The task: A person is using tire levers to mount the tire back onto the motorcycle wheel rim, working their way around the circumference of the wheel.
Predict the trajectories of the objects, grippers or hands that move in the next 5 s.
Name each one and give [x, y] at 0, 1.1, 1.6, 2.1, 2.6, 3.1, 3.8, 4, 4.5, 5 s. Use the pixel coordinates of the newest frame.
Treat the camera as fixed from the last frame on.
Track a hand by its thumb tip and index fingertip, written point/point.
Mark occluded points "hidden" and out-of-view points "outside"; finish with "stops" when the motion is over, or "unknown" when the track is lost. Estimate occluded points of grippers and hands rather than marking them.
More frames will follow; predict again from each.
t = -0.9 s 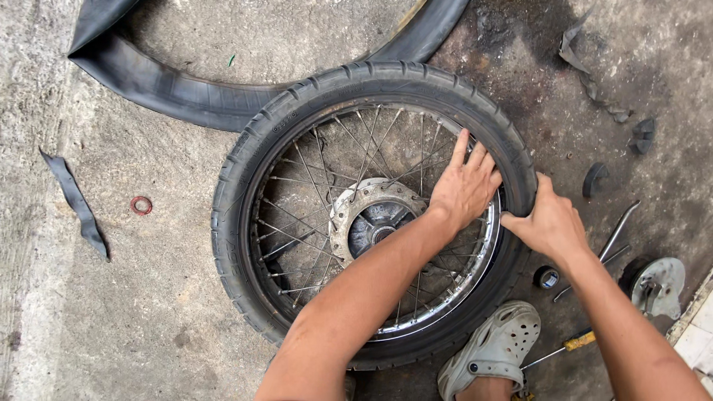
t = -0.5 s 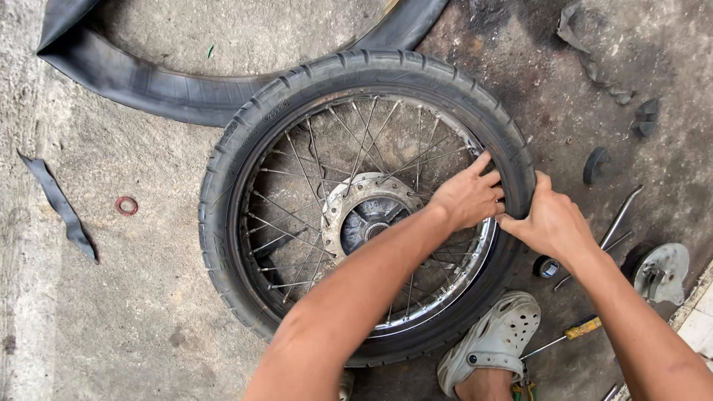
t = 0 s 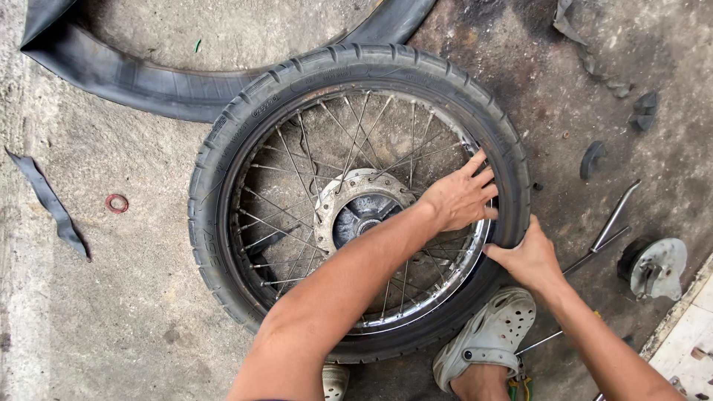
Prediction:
spoked motorcycle wheel with black tire: [359, 206] [356, 205] [356, 228] [344, 221] [349, 198] [360, 202] [362, 193] stops
left hand: [478, 219]/[502, 217] [374, 320]/[379, 305] [396, 302]/[389, 296] [361, 358]/[353, 353] [327, 331]/[307, 330] [376, 303]/[355, 288] stops
right hand: [484, 252]/[514, 222] [480, 246]/[530, 214] [505, 231]/[529, 211] [513, 234]/[509, 220] [502, 222]/[501, 212] [408, 293]/[402, 285] [403, 295]/[407, 293] [403, 295]/[412, 297] [402, 299]/[401, 293] [410, 289]/[406, 287]

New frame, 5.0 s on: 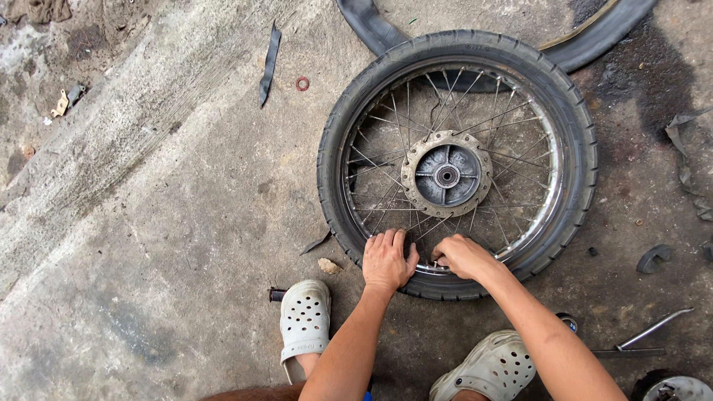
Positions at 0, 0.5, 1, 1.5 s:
right hand: [440, 268]/[437, 267] [450, 261]/[434, 248] [452, 263]/[436, 250] [436, 308]/[436, 266]

